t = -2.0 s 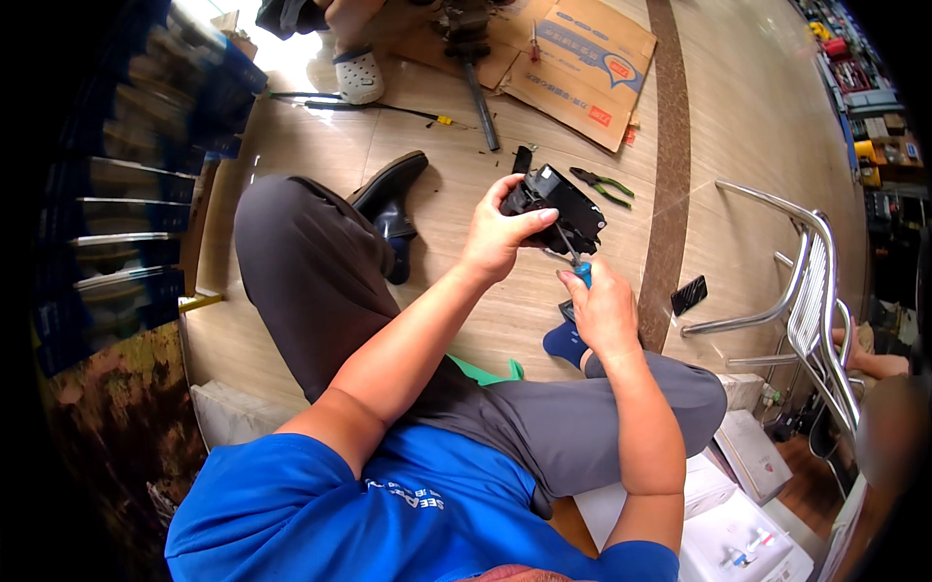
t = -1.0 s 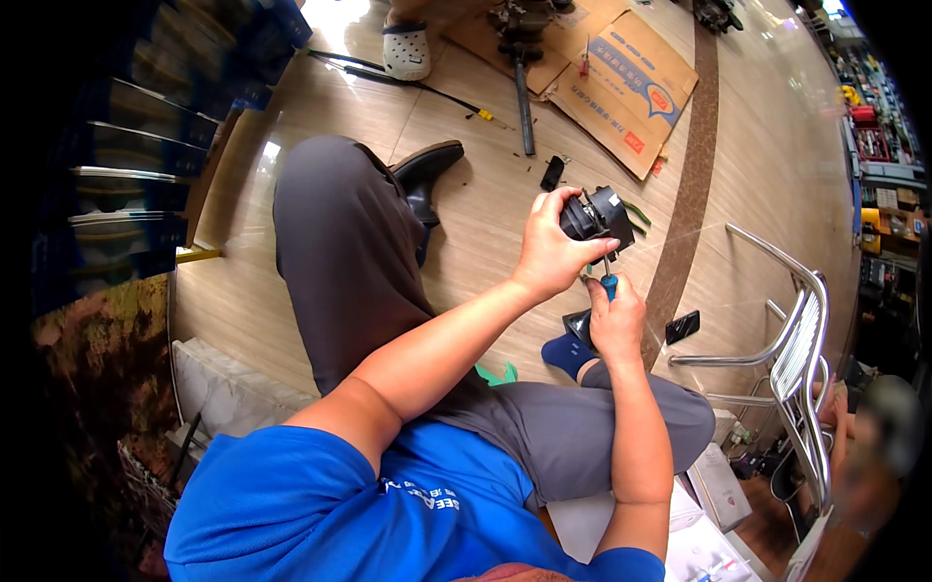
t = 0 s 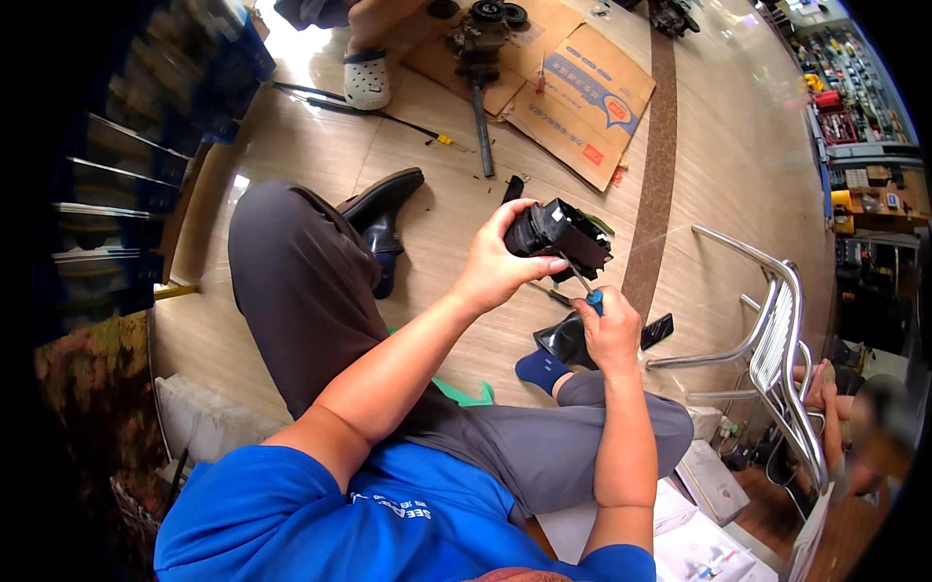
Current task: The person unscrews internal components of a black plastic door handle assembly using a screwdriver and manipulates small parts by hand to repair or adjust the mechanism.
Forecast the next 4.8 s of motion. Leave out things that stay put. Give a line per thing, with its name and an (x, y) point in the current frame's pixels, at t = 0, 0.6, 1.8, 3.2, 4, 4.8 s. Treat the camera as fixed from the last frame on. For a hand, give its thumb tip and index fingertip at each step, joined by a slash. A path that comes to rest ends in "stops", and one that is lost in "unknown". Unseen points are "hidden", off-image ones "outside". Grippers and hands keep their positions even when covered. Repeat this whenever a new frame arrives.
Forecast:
black plastic door handle assembly: (561, 237) (558, 241) (560, 257) (551, 273) (551, 275) (553, 297)
blue-handled screwdriver: (591, 295) (604, 295) (581, 307) (577, 320) (579, 344) (609, 313)
left hand: (561, 262)/(543, 204) (555, 270)/(541, 207) (560, 287)/(544, 224) (539, 285)/(540, 233) (519, 296)/(538, 228) (529, 277)/(559, 243)
right hand: (574, 301)/(594, 301) (585, 303)/(610, 304) (562, 312)/(581, 310) (563, 331)/(586, 332) (573, 355)/(594, 357) (574, 338)/(586, 313)

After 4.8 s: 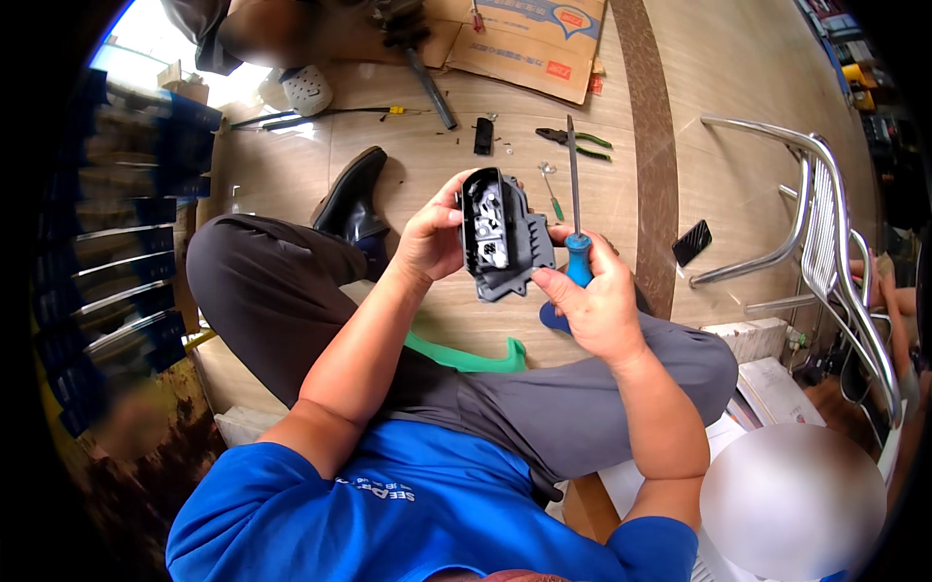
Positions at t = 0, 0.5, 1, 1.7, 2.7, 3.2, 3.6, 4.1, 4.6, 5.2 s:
black plastic door handle assembly: (501, 234) (505, 237) (516, 268) (496, 247) (438, 394) (439, 384) (428, 374) (437, 380) (436, 400) (424, 395)
blue-handled screwdriver: (577, 236) (573, 243) (597, 235) (572, 251) (512, 377) (507, 360) (496, 360) (489, 356) (500, 360) (516, 376)
left hand: (462, 221)/(497, 172) (479, 209)/(499, 174) (506, 227)/(533, 205) (483, 209)/(510, 183) (426, 320)/(465, 346) (420, 311)/(460, 334) (415, 301)/(454, 324) (436, 314)/(464, 332) (450, 335)/(475, 356) (425, 332)/(456, 345)
right hand: (535, 276)/(551, 243) (543, 277)/(556, 251) (577, 255)/(585, 240) (567, 264)/(577, 250) (499, 388)/(521, 381) (495, 374)/(514, 363) (484, 377)/(501, 362) (477, 370)/(500, 364) (486, 373)/(505, 357) (500, 394)/(524, 372)

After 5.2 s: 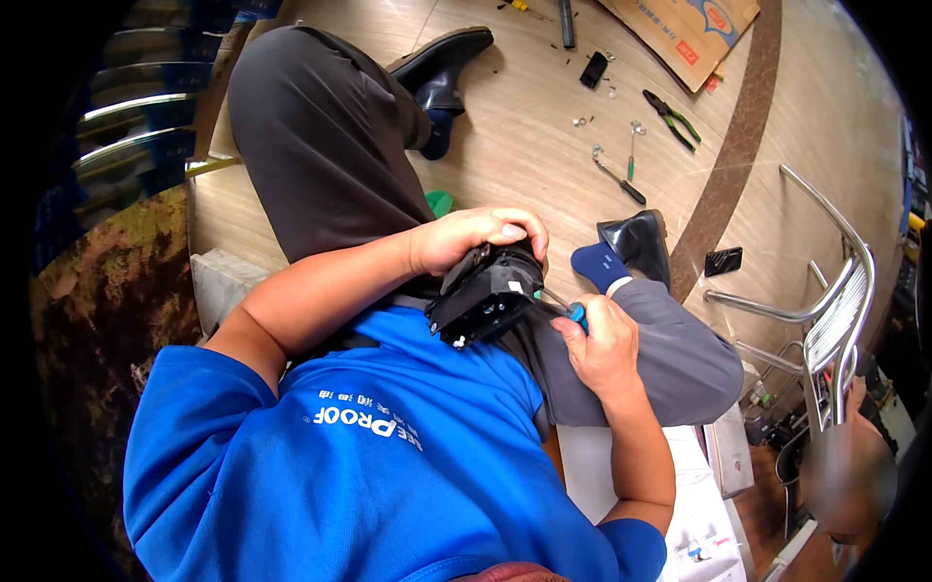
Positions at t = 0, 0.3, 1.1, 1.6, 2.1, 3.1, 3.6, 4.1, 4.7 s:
black plastic door handle assembly: (486, 297) (486, 302) (477, 326) (475, 295) (470, 307) (487, 277) (487, 276) (485, 280) (477, 277)
blue-handled screwdriver: (572, 310) (563, 309) (557, 340) (552, 308) (549, 312) (601, 290) (546, 284) (526, 284) (514, 284)
left hand: (521, 229)/(539, 256) (526, 242)/(542, 268) (516, 275)/(529, 293) (504, 229)/(525, 257) (500, 245)/(520, 271) (489, 200)/(515, 223) (482, 198)/(511, 218) (482, 203)/(511, 220) (474, 198)/(513, 218)
right hand: (550, 321)/(581, 309) (540, 321)/(567, 304) (530, 352)/(561, 340) (531, 319)/(560, 311) (529, 321)/(553, 313) (577, 297)/(587, 291) (508, 291)/(528, 275) (502, 293)/(530, 267) (491, 290)/(516, 264)

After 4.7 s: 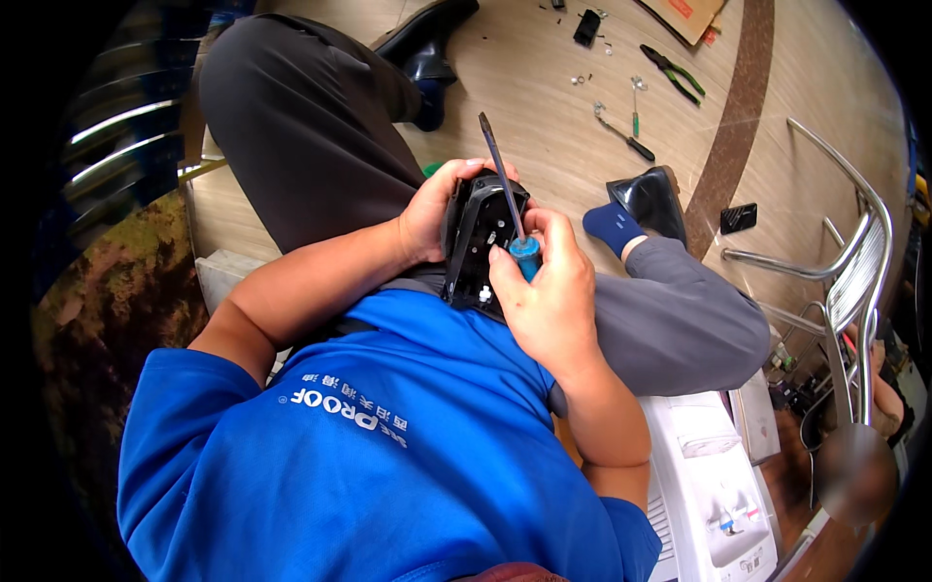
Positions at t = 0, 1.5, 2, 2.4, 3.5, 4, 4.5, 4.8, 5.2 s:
black plastic door handle assembly: (482, 240) (480, 244) (485, 249) (490, 243) (510, 195) (523, 190) (531, 178) (523, 161) (509, 136)
blue-handled screwdriver: (523, 243) (557, 258) (561, 271) (572, 265) (581, 254) (572, 234) (593, 216) (602, 213) (569, 260)
left hand: (471, 157)/(516, 176) (489, 162)/(533, 189) (494, 163)/(539, 196) (493, 160)/(540, 186) (467, 127)/(516, 153) (475, 131)/(511, 144) (516, 182)/(503, 136) (510, 170)/(491, 126) (496, 158)/(468, 111)
right hand: (498, 251)/(523, 221) (506, 271)/(520, 231) (512, 282)/(522, 242) (523, 273)/(536, 235) (533, 259)/(575, 224) (523, 248)/(573, 199) (543, 226)/(585, 184) (566, 216)/(598, 189) (559, 272)/(572, 243)

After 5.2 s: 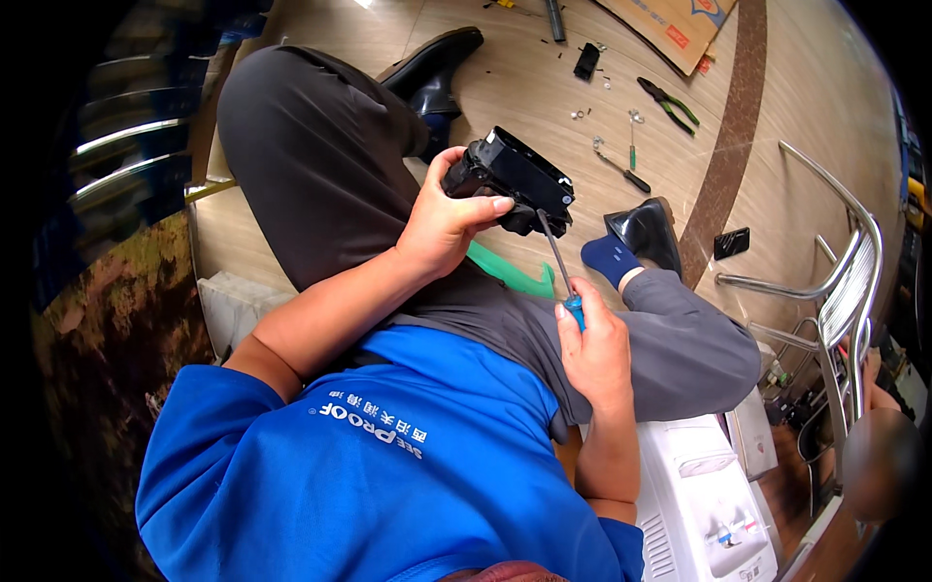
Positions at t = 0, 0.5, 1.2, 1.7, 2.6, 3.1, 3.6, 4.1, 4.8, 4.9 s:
blue-handled screwdriver: (571, 297) (569, 296) (534, 277) (565, 275) (539, 269) (525, 264) (533, 265) (513, 259) (541, 260) (539, 261)
left hand: (504, 203)/(476, 152) (506, 209)/(484, 152) (489, 183)/(484, 150) (493, 190)/(489, 158) (495, 192)/(492, 159) (493, 191)/(476, 150) (496, 206)/(483, 148) (497, 195)/(474, 145) (521, 222)/(482, 149) (521, 227)/(484, 149)
right hand: (561, 308)/(573, 281) (558, 307)/(568, 274) (517, 285)/(523, 268) (553, 288)/(564, 259) (525, 278)/(537, 252) (511, 273)/(525, 251) (521, 277)/(534, 255) (498, 266)/(511, 246) (525, 269)/(534, 246) (523, 268)/(532, 245)

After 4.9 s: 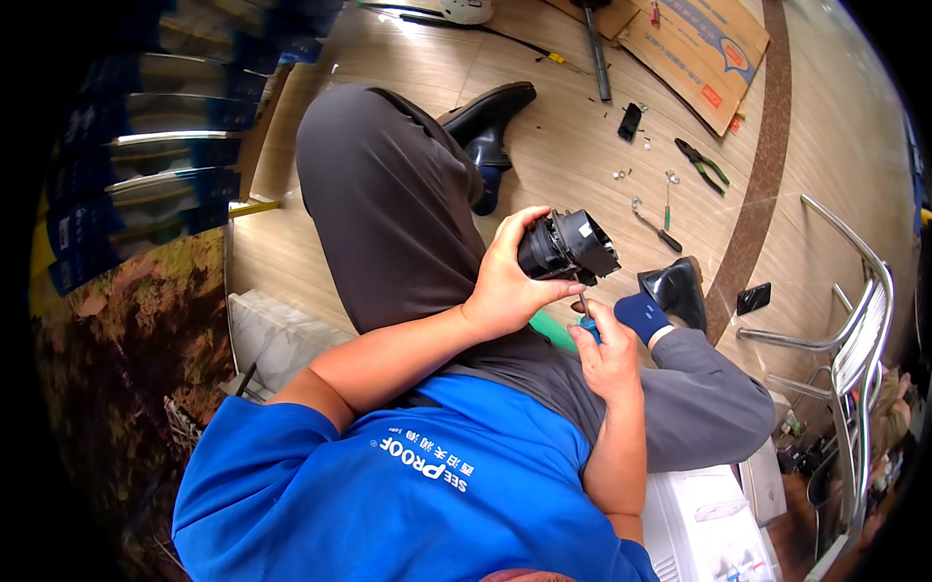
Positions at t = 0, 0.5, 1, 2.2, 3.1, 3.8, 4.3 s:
black plastic door handle assembly: (568, 247) (561, 241) (564, 240) (561, 251) (571, 336) (567, 312) (572, 331)
blue-handled screwdriver: (587, 320) (591, 324) (595, 326) (605, 327) (691, 362) (666, 330) (658, 322)
left hand: (575, 289)/(545, 212) (577, 287)/(539, 206) (576, 283)/(541, 205) (573, 285)/(540, 220) (535, 322)/(606, 260) (569, 262)/(605, 279) (581, 284)/(605, 285)
right hand: (572, 326)/(581, 305) (574, 332)/(580, 316) (579, 334)/(585, 318) (601, 342)/(609, 326) (667, 381)/(673, 353) (648, 342)/(653, 316) (642, 332)/(644, 307)

